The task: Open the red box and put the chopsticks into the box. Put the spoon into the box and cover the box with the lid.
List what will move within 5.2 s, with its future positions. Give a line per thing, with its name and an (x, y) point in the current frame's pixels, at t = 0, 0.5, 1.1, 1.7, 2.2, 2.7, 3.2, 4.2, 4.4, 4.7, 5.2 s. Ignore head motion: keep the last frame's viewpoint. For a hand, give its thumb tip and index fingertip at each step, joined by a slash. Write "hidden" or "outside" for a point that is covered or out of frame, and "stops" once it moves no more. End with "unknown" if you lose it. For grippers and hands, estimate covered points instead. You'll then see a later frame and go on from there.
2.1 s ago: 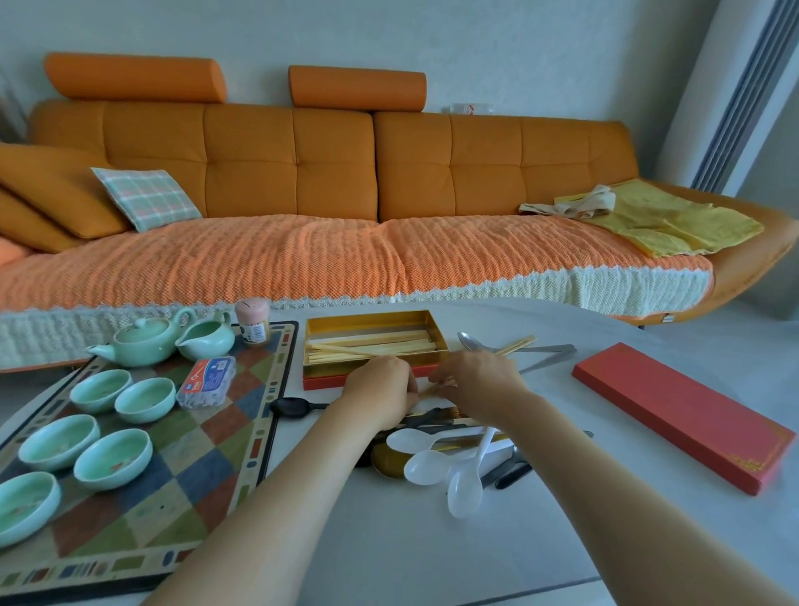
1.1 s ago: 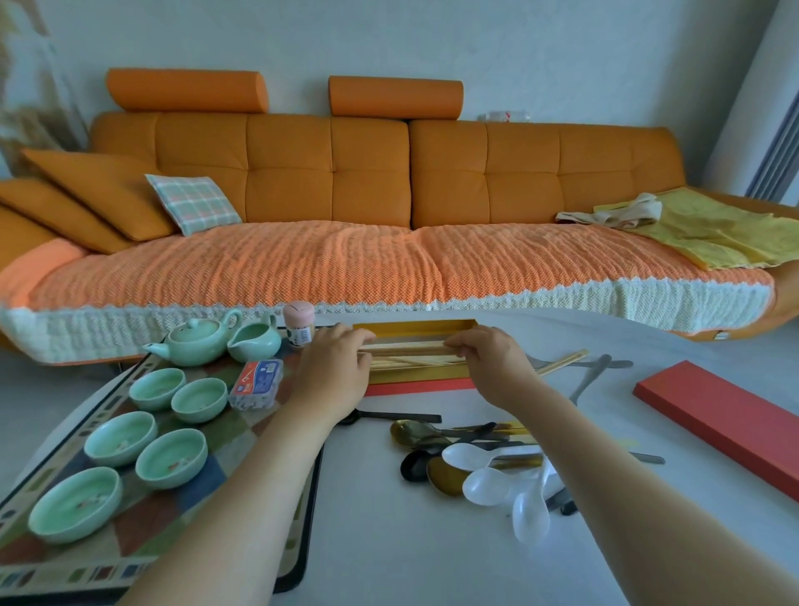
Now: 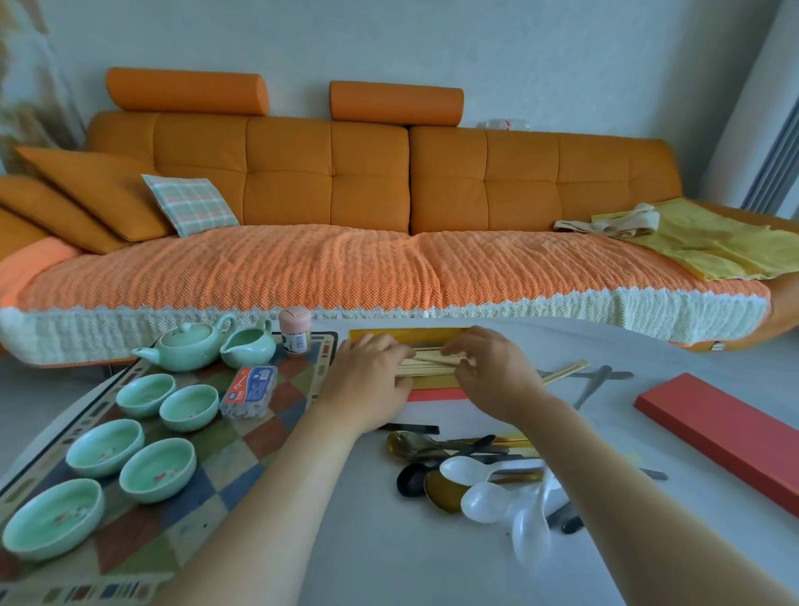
pair of wooden chopsticks: (554, 376) (526, 385) (479, 405) (435, 366) (414, 361) (418, 361) (421, 360) hidden hidden hidden hidden
black plastic spoon: (397, 427) (397, 427) (397, 427) (397, 427) (397, 427) (397, 427) (397, 427) (417, 369) (411, 369) hidden hidden
left hand: (410, 370)/(416, 345) (485, 394)/(500, 388) (456, 406)/(469, 398) (388, 356)/(402, 359) (391, 374)/(395, 353) (408, 386)/(412, 360) (390, 394)/(402, 392) (392, 378)/(397, 344) (394, 384)/(396, 356) (394, 385)/(404, 361) (397, 396)/(398, 383)
right hand: (465, 363)/(445, 353) (538, 409)/(516, 404) (528, 405)/(495, 403) (491, 370)/(473, 369) (453, 353)/(433, 351) (449, 376)/(434, 371) (423, 416)/(413, 418) (460, 354)/(442, 352) (450, 358)/(430, 357) (445, 372)/(429, 368) (453, 395)/(423, 380)

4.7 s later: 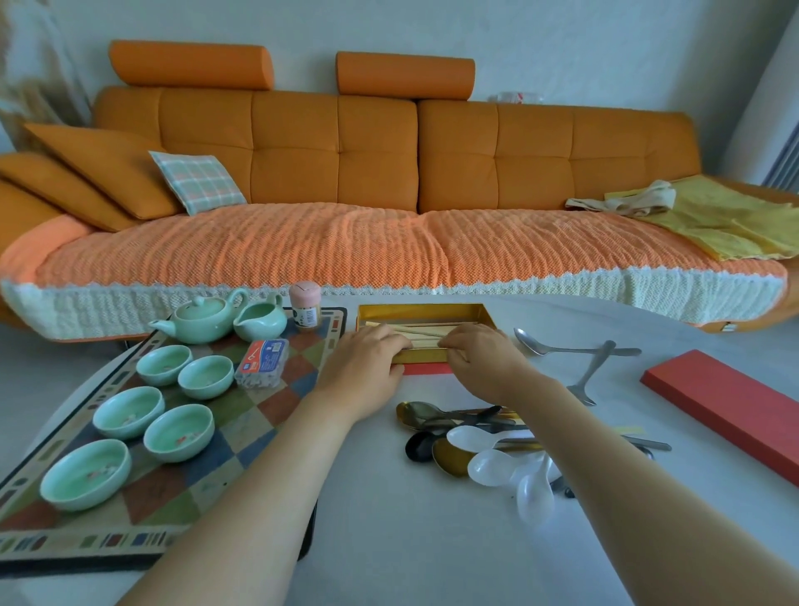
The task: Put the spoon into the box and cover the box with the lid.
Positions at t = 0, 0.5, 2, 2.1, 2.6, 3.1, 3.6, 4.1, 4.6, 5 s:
black plastic spoon: (426, 441) (426, 441) (421, 359) (420, 361) (414, 360) stops
small metal spoon: (434, 412) (434, 412) (434, 412) (434, 412) (434, 412) (440, 409) (421, 353) (402, 348) hidden hidden
left hand: (403, 358)/(412, 335) (406, 367)/(407, 355) (405, 359)/(398, 352) (405, 362)/(398, 344) (405, 366)/(410, 352) (428, 402)/(439, 388) (394, 345)/(403, 341) (384, 354)/(388, 355) (407, 364)/(413, 355) (436, 418)/(444, 412)
right hand: (453, 346)/(437, 343) (461, 367)/(432, 353) (455, 344)/(434, 347) (451, 350)/(434, 355) (460, 367)/(441, 374) (463, 402)/(455, 412) (453, 356)/(437, 356) (434, 342)/(413, 342) (452, 358)/(428, 358) (477, 412)/(461, 415)

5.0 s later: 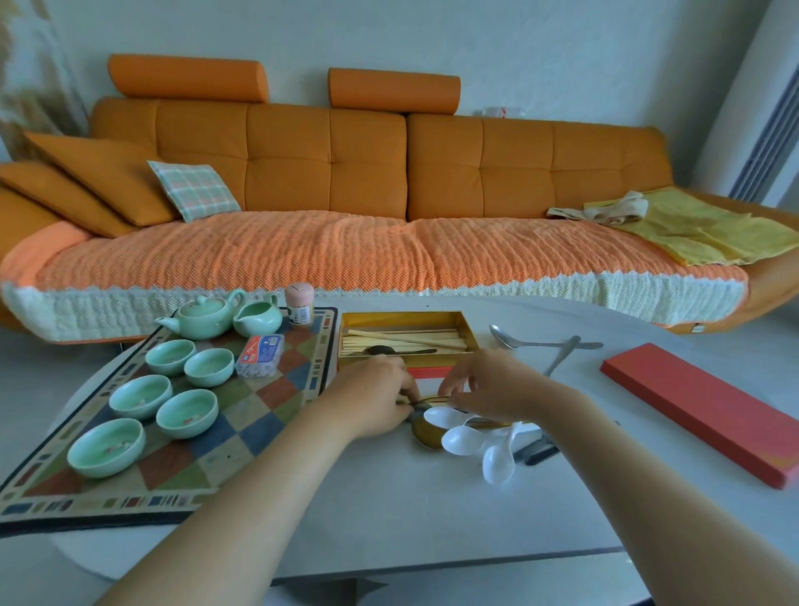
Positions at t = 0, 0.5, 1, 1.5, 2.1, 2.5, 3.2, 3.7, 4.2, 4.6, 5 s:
dark metal spoon: (417, 410) (410, 349) (397, 343) (403, 348) hidden hidden hidden hidden hidden hidden hidden
small silver teaspoon: hidden hidden hidden hidden hidden hidden (477, 328) (421, 298) (402, 341) (409, 346) hidden
left hand: (416, 400)/(423, 395) (383, 331)/(388, 331) (373, 345)/(381, 337) (395, 352)/(391, 332) (545, 461)/(535, 429) (520, 455)/(516, 434) (451, 341)/(458, 355) (398, 325)/(401, 328) (393, 354)/(394, 342) (401, 360)/(400, 332) (439, 394)/(442, 379)
right hand: (451, 393)/(438, 397) (445, 354)/(428, 352) (426, 334)/(408, 333) (428, 350)/(403, 339) (546, 427)/(527, 428) (533, 446)/(527, 441) (494, 322)/(507, 297) (434, 309)/(417, 315) (415, 333)/(404, 336) (432, 347)/(412, 346) (466, 394)/(449, 400)

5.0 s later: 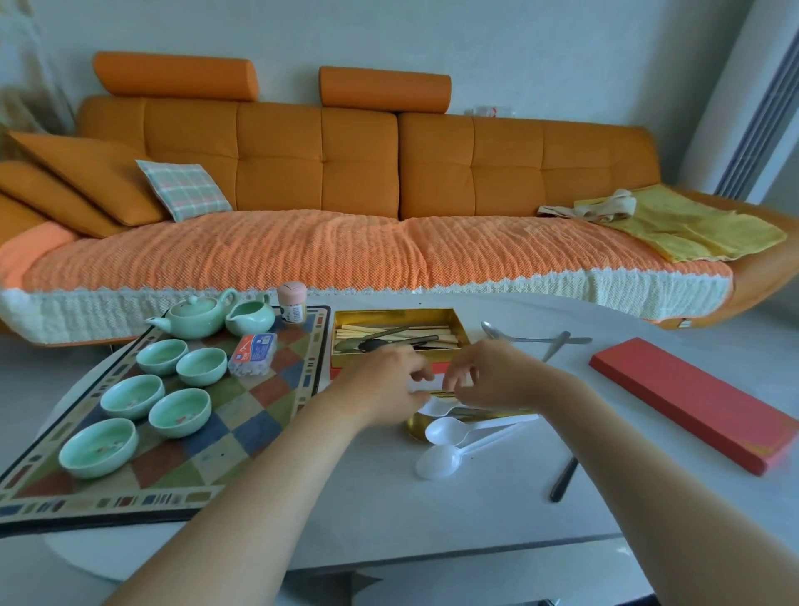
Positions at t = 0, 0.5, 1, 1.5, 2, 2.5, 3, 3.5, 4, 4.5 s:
white plastic spoon: (449, 406) (437, 360) (393, 333) (392, 345) (392, 346) (391, 346) hidden hidden hidden hidden
white plastic spoon: (467, 429) (467, 429) (467, 429) (467, 429) (467, 429) (462, 424) (418, 335) (389, 335) (387, 342) (387, 342)
left hand: (431, 389)/(434, 375) (424, 366)/(435, 345) (364, 333)/(377, 323) (385, 346)/(383, 323) (413, 358)/(421, 354) (450, 419)/(448, 411) (386, 331)/(398, 317) (382, 356)/(378, 322) (388, 361)/(380, 317) (443, 416)/(432, 399)
right hand: (458, 389)/(441, 394) (453, 367)/(450, 363) (422, 333)/(403, 331) (421, 343)/(398, 344) (445, 367)/(431, 375) (465, 422)/(461, 418) (445, 333)/(421, 330) (414, 334)/(394, 337) (427, 349)/(404, 335) (453, 408)/(449, 413)

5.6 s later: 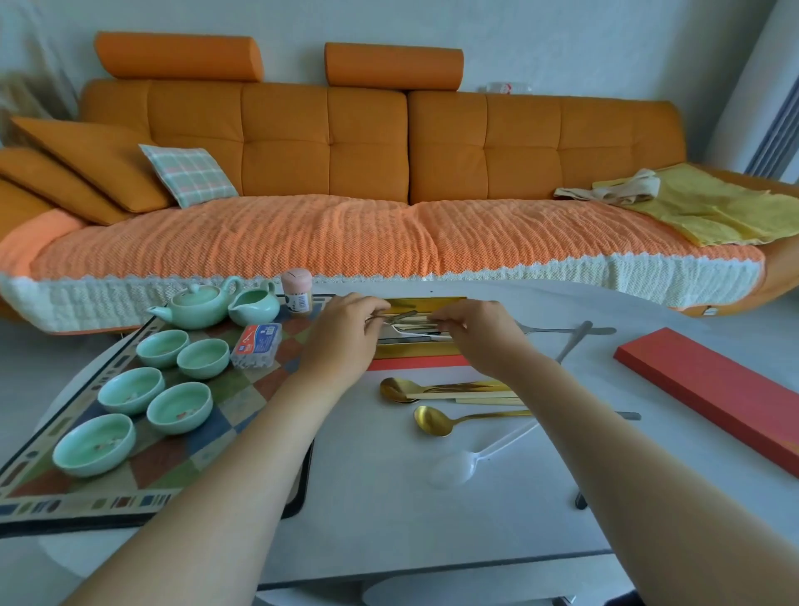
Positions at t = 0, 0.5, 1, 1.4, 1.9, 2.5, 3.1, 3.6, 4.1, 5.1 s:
small silver spoon: (412, 317) (409, 336) hidden hidden hidden hidden hidden hidden hidden hidden
silver soup spoon: (573, 342) (573, 342) (571, 346) (569, 349) (500, 314) (400, 301) (404, 316) hidden hidden hidden
long silver spoon: (549, 330) (549, 330) (549, 330) (549, 330) (549, 330) (549, 330) (549, 330) (549, 330) (552, 321) (399, 289)
left hand: (380, 316)/(385, 302) (402, 345)/(397, 312) (491, 348)/(499, 324) (525, 365)/(533, 333) (487, 306)/(492, 299) (356, 285)/(358, 276) (389, 319)/(382, 309) (438, 308)/(430, 290) (488, 325)/(489, 297) (353, 279)/(357, 264)
right hand: (447, 318)/(429, 316) (434, 335)/(416, 337) (537, 354)/(512, 341) (555, 365)/(534, 365) (500, 320)/(505, 308) (433, 299)/(409, 294) (422, 307)/(406, 307) (493, 300)/(470, 287) (507, 323)/(496, 322) (440, 294)/(419, 292)

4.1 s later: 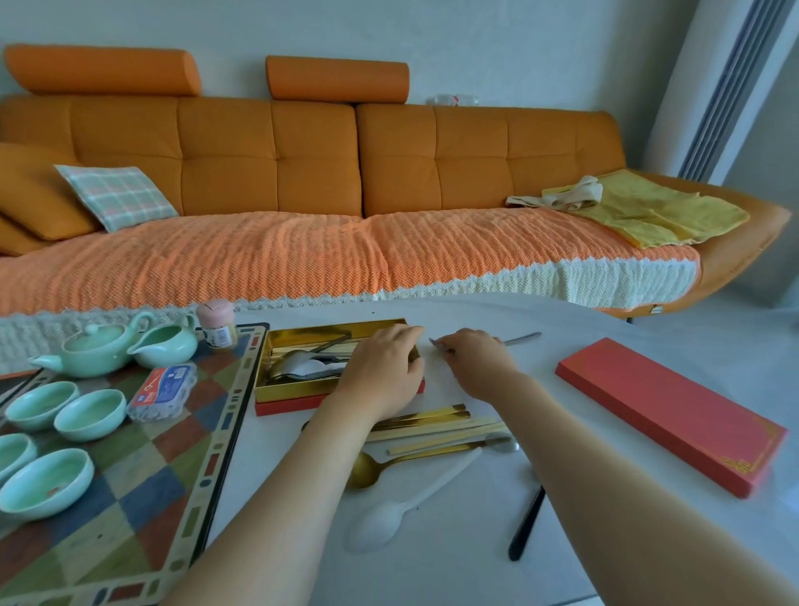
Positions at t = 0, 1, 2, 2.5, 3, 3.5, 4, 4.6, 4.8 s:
long silver spoon: (487, 344) (322, 324) (329, 342) (343, 340) hidden hidden hidden hidden hidden
pair of wooden chopsticks: (452, 439) (452, 439) (452, 439) (452, 439) (452, 439) (452, 439) (430, 433) (367, 346) (353, 355)
left hand: (421, 351)/(424, 320) (268, 311)/(274, 294) (295, 347)/(293, 314) (320, 354)/(312, 322) (317, 357)/(308, 329) (375, 395)/(380, 384) (423, 432)/(424, 423) (314, 339)/(320, 344) (295, 352)/(304, 348)
right hand: (447, 344)/(437, 343) (368, 321)/(347, 319) (385, 328)/(347, 311) (380, 331)/(354, 324) (334, 349)/(332, 340) (409, 395)/(388, 405) (446, 434)/(440, 437) (412, 345)/(395, 345) (392, 339)/(377, 339)

